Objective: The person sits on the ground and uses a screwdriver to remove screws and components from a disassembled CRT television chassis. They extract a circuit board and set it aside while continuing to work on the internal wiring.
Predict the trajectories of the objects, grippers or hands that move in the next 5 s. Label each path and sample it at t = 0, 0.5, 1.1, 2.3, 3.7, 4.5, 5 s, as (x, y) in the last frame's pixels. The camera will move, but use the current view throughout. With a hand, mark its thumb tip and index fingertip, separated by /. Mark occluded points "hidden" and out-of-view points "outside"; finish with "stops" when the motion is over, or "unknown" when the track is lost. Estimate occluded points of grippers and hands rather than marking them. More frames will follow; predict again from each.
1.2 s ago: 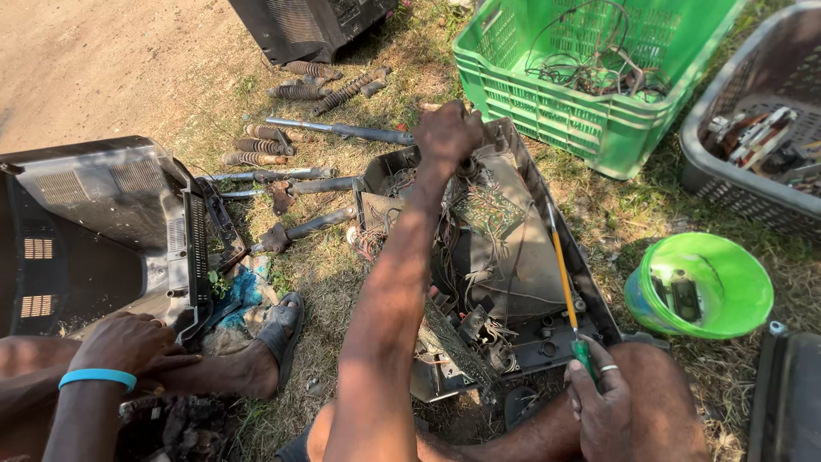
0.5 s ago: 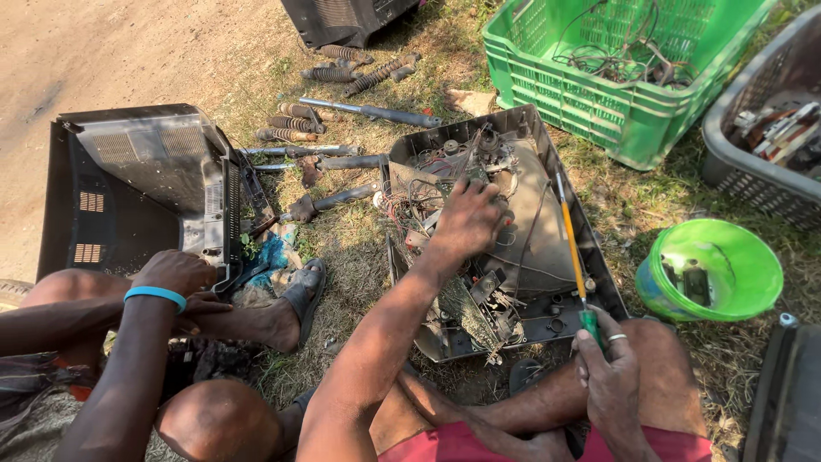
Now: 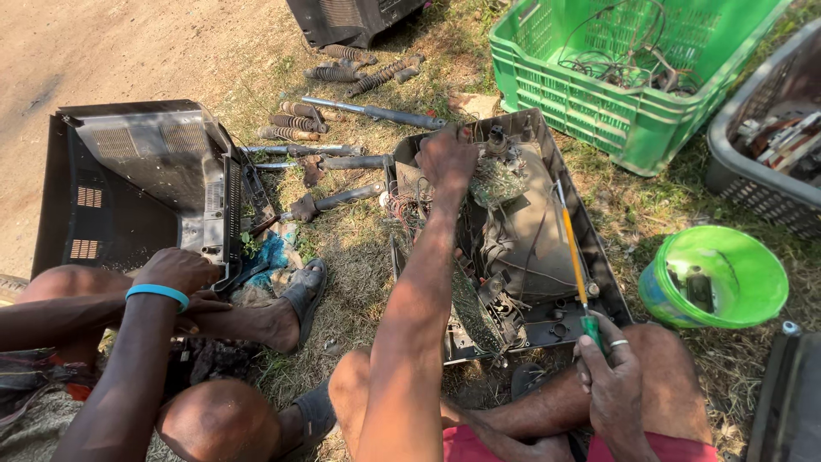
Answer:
screwdriver with green handle and yellow shaft: (576, 263) (555, 295) (540, 297) (566, 283) (571, 280) (572, 313) (572, 313)
large circuit board with tangled wires: (462, 298) (427, 281) (375, 248) (409, 253) stops
small red and green circuit board with white socket: (494, 184) (443, 196) (288, 196) (406, 321) stops
cable with grey rubber suction cap: (534, 244) (534, 244) (534, 244) (534, 244) (547, 210) (548, 204) (554, 222)
left hand: (463, 134)/(462, 138) (266, 244)/(260, 249) (203, 279)/(205, 282) (505, 244)/(499, 234) (540, 224)/(543, 224) (535, 223)/(533, 211) (534, 233)/(534, 215)
right hand: (583, 340)/(588, 315) (518, 343)/(533, 326) (509, 340)/(517, 318) (562, 310)/(567, 289) (566, 301)/(573, 280) (572, 256)/(576, 254) (547, 185)/(555, 185)

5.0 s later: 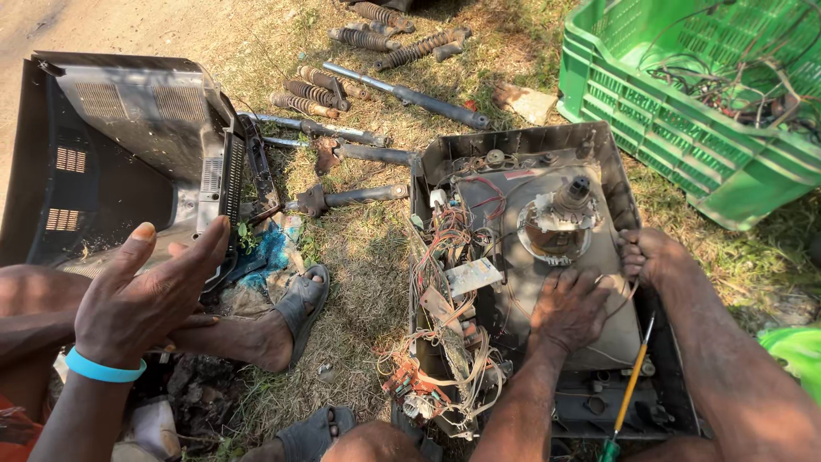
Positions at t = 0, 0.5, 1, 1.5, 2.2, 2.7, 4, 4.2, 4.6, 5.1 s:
large circuit board with tangled wires: (449, 308) (449, 308) (449, 308) (449, 308) (452, 320) (436, 320) (370, 293) stops
small red and green circuit board with white socket: (414, 388) (414, 388) (414, 388) (414, 388) (436, 410) (379, 389) (367, 407) stops
cable with grey rubber suction cap: (629, 293) (620, 257) (754, 384) (696, 414) (538, 407) (503, 427) hidden hidden hidden hidden
left hand: (604, 308)/(609, 287) (604, 299)/(606, 278) (609, 306)/(616, 279) (636, 365)/(647, 340) (493, 339)/(450, 315) (435, 351)/(410, 307) (559, 271)/(528, 214) (532, 246)/(524, 233) (548, 254)/(541, 241) (566, 308)/(566, 290)
right hand: (619, 232)/(631, 237) (645, 234)/(648, 243) (782, 335)/(763, 341) (668, 398)/(655, 373) (490, 433)/(527, 359) (437, 425)/(491, 373) (592, 410)/(587, 398) (636, 437)/(627, 424) outside/(584, 456) (610, 366)/(593, 357)

